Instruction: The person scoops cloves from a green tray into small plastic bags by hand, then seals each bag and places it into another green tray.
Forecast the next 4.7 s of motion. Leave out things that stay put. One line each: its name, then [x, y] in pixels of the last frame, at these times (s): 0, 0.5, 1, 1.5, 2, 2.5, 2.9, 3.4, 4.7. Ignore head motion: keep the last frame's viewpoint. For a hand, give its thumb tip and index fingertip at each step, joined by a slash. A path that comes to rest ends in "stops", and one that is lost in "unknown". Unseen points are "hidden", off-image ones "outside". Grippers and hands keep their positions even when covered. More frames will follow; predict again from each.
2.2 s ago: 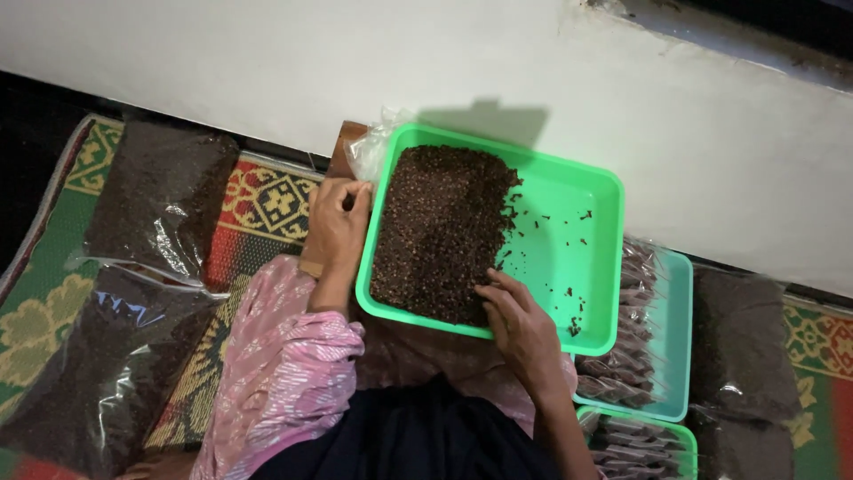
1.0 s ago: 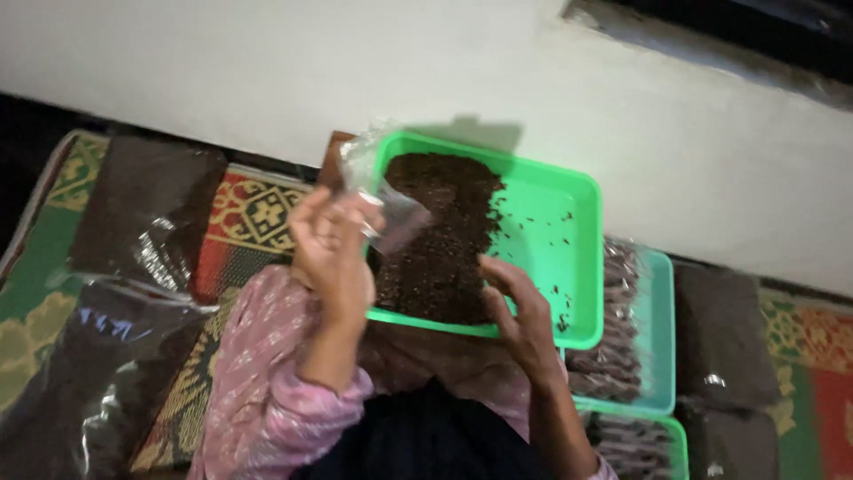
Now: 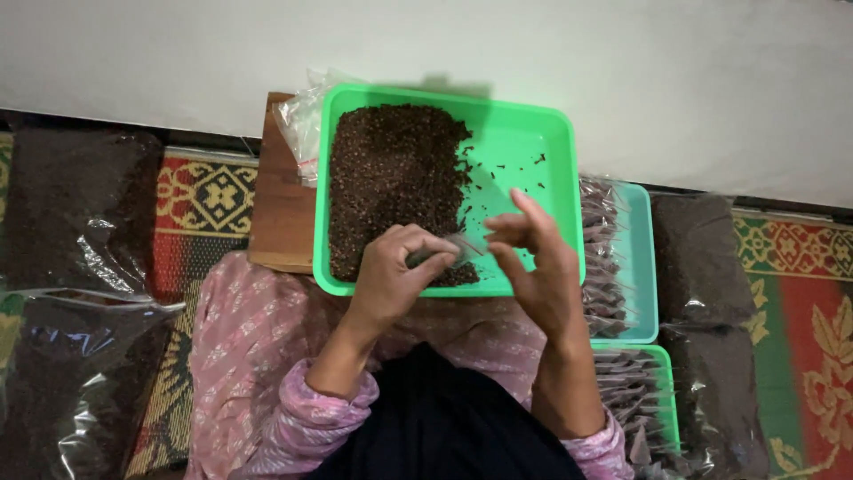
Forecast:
small clear plastic zip bag: [450, 249] [454, 262] [456, 252] [455, 261] [473, 246] [471, 227] [451, 225] [429, 208] [438, 228]
left hand: [457, 256]/[456, 248] [455, 258]/[454, 250] [469, 267]/[441, 262] [468, 279]/[452, 268] [437, 245]/[440, 243] [488, 265]/[447, 185] [475, 272]/[452, 196] [462, 222]/[432, 199] [474, 249]/[458, 225]
right hand: [491, 245]/[517, 188] [472, 260]/[474, 229] [484, 260]/[481, 237] [471, 282]/[474, 278] [500, 252]/[507, 249] [487, 239]/[498, 240] [447, 251]/[461, 227] [479, 204]/[471, 162] [458, 238]/[436, 236]

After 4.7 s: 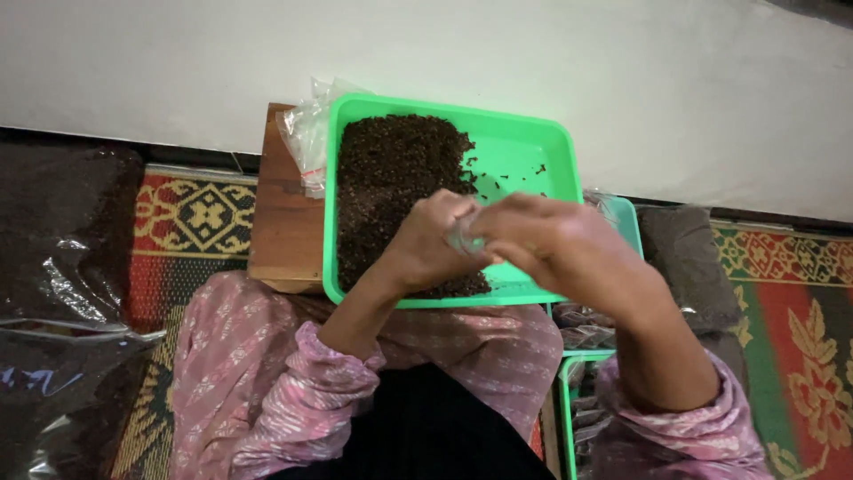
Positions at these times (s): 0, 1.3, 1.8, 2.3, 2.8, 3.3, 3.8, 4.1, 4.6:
small clear plastic zip bag: [465, 236] [450, 179] [462, 169] [462, 173] [475, 183] [470, 186] [472, 199] stops
left hand: [497, 255]/[477, 235] [488, 201]/[451, 178] [495, 187]/[452, 169] [501, 189]/[453, 162] [490, 202]/[478, 148] [491, 206]/[470, 170] [496, 216]/[474, 175] [498, 220]/[472, 180] [491, 210]/[471, 184]
right hand: [492, 241]/[470, 241] [486, 237]/[480, 222] [483, 164]/[479, 142] [475, 201]/[474, 175] [484, 199]/[489, 193] [527, 209]/[525, 161] [451, 258]/[455, 246] [465, 256]/[462, 246] [508, 208]/[496, 188]

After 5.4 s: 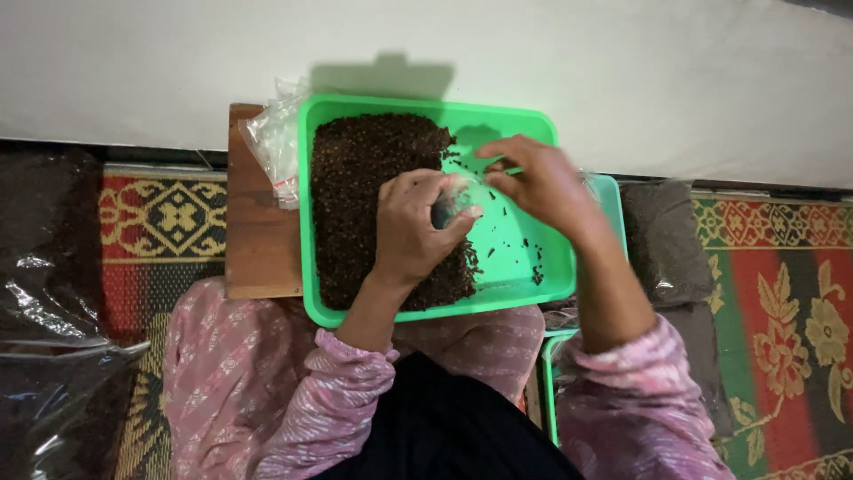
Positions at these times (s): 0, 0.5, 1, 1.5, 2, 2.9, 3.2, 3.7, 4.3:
right hand: [490, 181]/[481, 154] [437, 215]/[429, 184] [510, 221]/[499, 209] [481, 215]/[467, 193] [525, 278]/[516, 229] [449, 256]/[449, 244] [506, 226]/[496, 201] [474, 221]/[469, 194] [494, 238]/[491, 201]

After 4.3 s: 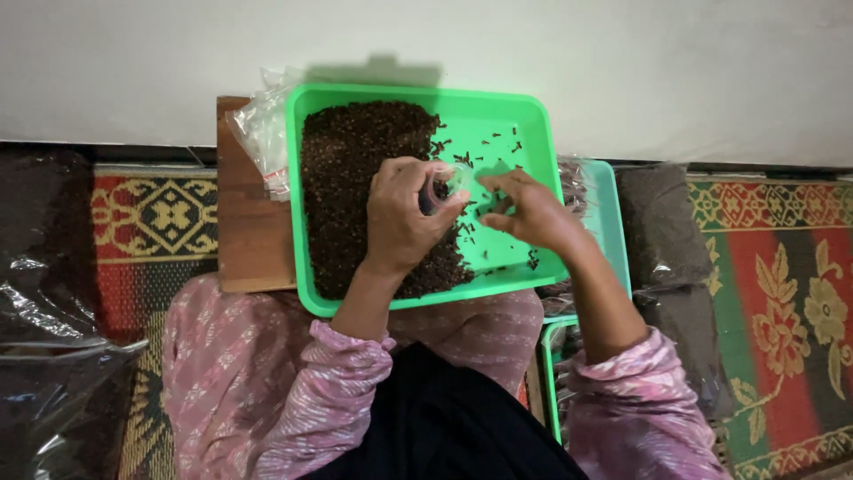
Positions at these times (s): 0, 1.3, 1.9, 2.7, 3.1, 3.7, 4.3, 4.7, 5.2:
left hand: [466, 195]/[446, 175] [471, 193]/[446, 186] [470, 198]/[451, 176] [470, 200]/[451, 177] [464, 183]/[444, 183] [480, 206]/[438, 130] [459, 191]/[436, 128] [463, 181]/[446, 166] [475, 195]/[452, 183]
right hand: [488, 223]/[483, 185] [458, 202]/[454, 176] [493, 275]/[483, 230] [486, 215]/[486, 193] [448, 194]/[439, 181] [474, 185]/[466, 184] [478, 185]/[473, 164] [470, 258]/[465, 209] [450, 242]/[448, 228]

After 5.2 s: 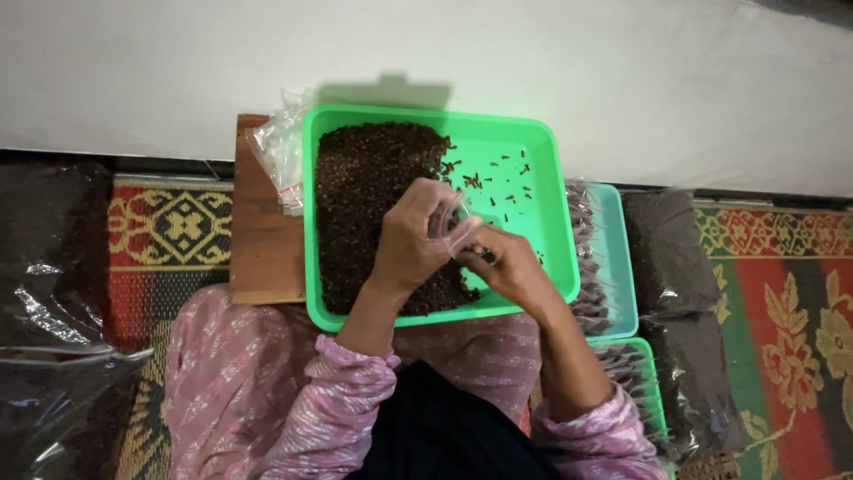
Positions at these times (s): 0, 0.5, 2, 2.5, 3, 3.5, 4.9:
right hand: [455, 262]/[453, 249] [473, 216]/[463, 208] [473, 217]/[468, 205] [515, 190]/[512, 162] [440, 198]/[432, 170] [477, 245]/[476, 232] [454, 282]/[454, 249]

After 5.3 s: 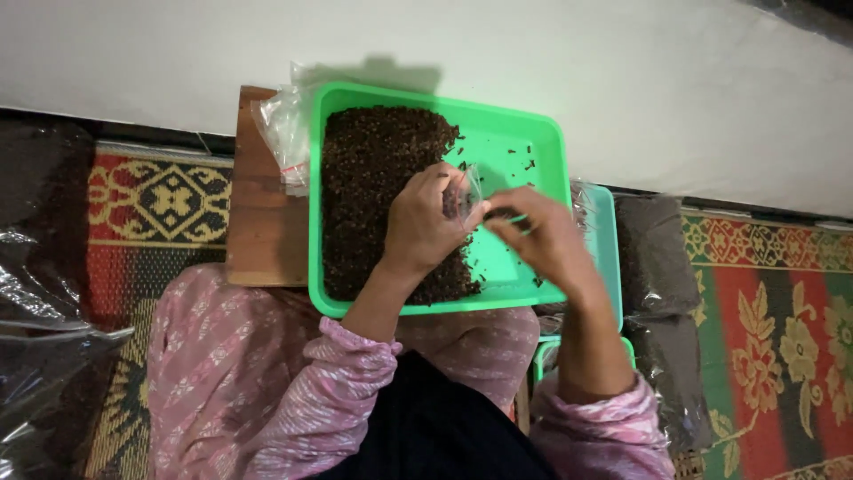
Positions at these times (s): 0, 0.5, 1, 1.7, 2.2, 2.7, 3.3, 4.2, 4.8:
small clear plastic zip bag: [460, 197] [462, 196] [462, 196] [461, 195] [459, 188] [498, 204] [518, 207] [521, 241] [601, 211]
left hand: [487, 198]/[462, 196] [477, 192]/[463, 188] [491, 203]/[463, 184] [488, 199]/[463, 191] [468, 179]/[461, 177] [503, 222]/[498, 182] [540, 243]/[521, 185] [526, 251]/[524, 233] [547, 283]/[548, 257]
right hand: [492, 227]/[486, 210] [485, 207]/[474, 183] [508, 206]/[501, 173] [494, 236]/[492, 227] [467, 219]/[480, 200] [530, 204]/[532, 198] [552, 206]/[566, 182] [535, 236]/[538, 228] [625, 212]/[620, 212]

